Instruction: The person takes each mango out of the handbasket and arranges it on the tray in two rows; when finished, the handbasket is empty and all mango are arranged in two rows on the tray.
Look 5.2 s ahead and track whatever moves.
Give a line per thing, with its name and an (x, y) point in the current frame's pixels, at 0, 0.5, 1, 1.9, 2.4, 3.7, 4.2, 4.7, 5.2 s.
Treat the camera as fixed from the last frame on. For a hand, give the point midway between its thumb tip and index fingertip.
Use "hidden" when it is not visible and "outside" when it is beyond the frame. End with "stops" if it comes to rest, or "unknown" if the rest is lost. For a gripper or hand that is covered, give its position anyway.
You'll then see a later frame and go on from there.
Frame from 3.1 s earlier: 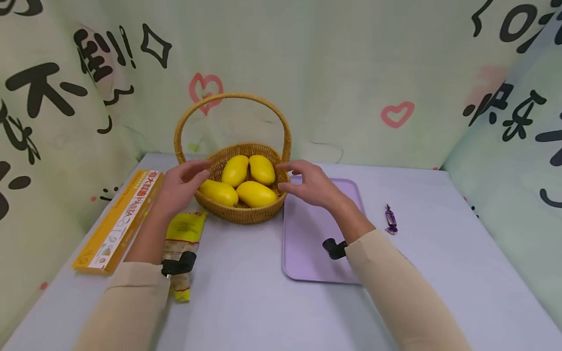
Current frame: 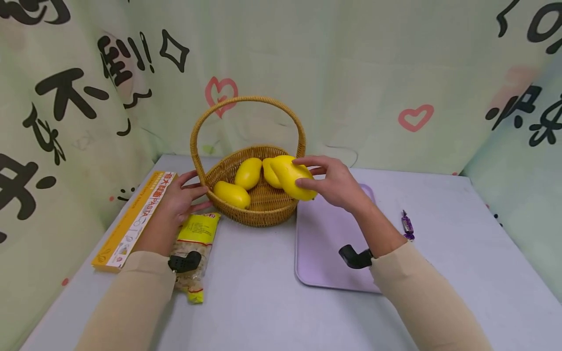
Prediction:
yellow mango: (293, 177) (326, 177) (333, 191) (320, 200) (319, 196) (307, 196) stops
right hand: (303, 173) (336, 170) (341, 184) (328, 195) (325, 191) (305, 172) (279, 170) (273, 171) (274, 172)

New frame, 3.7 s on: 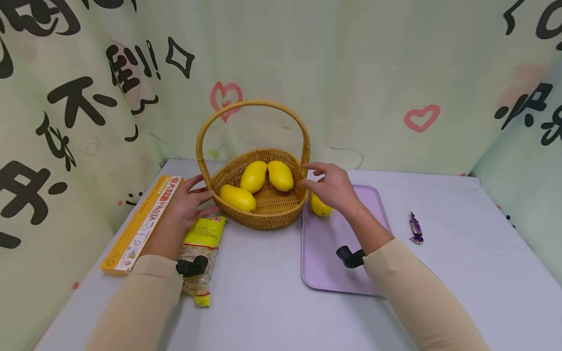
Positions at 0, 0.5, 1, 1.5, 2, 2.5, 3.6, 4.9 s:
yellow mango: (280, 175) (278, 176) (275, 174) (273, 173) (272, 175) (273, 178) (272, 169) (322, 172)
right hand: (310, 174) (285, 172) (278, 174) (279, 175) (278, 181) (278, 179) (277, 170) (328, 175)

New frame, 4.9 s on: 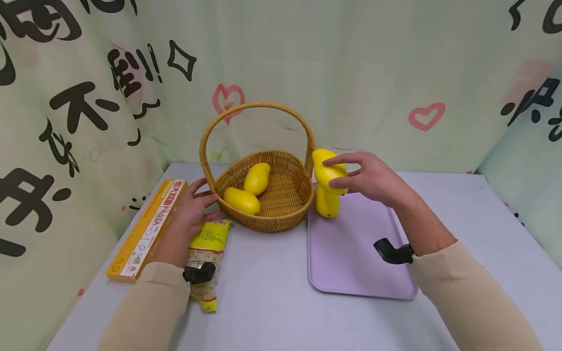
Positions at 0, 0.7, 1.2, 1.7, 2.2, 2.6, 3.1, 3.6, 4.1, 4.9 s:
yellow mango: (329, 172) (362, 195) (366, 202) (363, 197) stops
yellow mango: (256, 178) (256, 178) (256, 178) (256, 178) (256, 178) (256, 178) (256, 178) (256, 179) (259, 178) (266, 171)
right hand: (334, 175) (362, 196) (366, 201) (360, 187) (314, 182) (281, 175) (265, 164) (257, 168) (260, 173) (267, 166)

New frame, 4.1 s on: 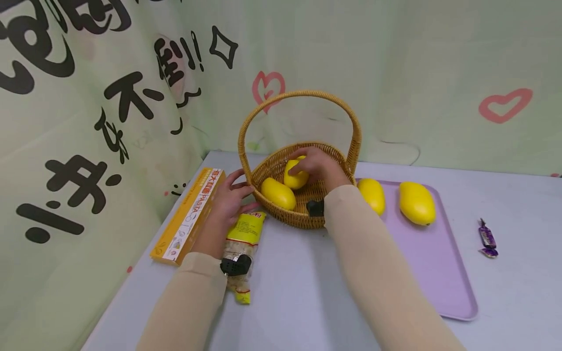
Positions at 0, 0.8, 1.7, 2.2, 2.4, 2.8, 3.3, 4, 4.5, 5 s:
yellow mango: (296, 173) (304, 165) (316, 168) (344, 181) (356, 186) (372, 208) (378, 242) (377, 258) stops
right hand: (297, 166) (305, 160) (316, 164) (344, 178) (355, 184) (370, 205) (374, 235) (371, 251) stops

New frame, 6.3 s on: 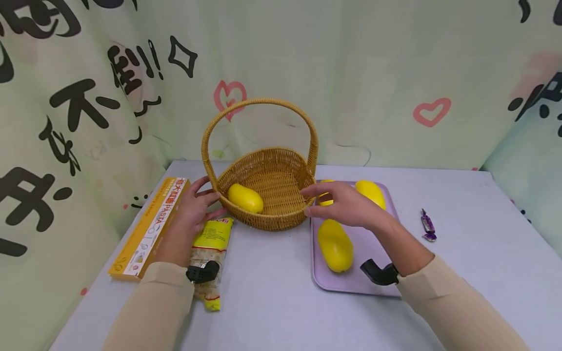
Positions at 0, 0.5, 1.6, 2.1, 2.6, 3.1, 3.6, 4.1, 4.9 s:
yellow mango: (245, 198) (245, 198) (245, 198) (245, 198) (248, 200) (252, 194) (263, 192) (287, 190) (316, 195)
right hand: (310, 204) (289, 186) (253, 179) (246, 190) (249, 194) (253, 186) (265, 187) (291, 186) (320, 190)

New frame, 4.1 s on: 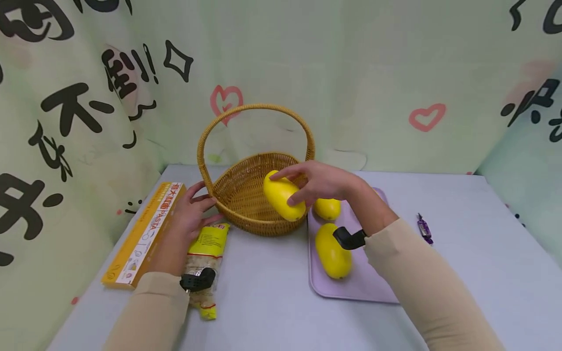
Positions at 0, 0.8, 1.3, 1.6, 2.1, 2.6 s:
yellow mango: (284, 195) (313, 200) (341, 212) (357, 218) (372, 239) (374, 250)
right hand: (287, 191) (317, 195) (344, 206) (360, 213) (375, 230) (375, 241)

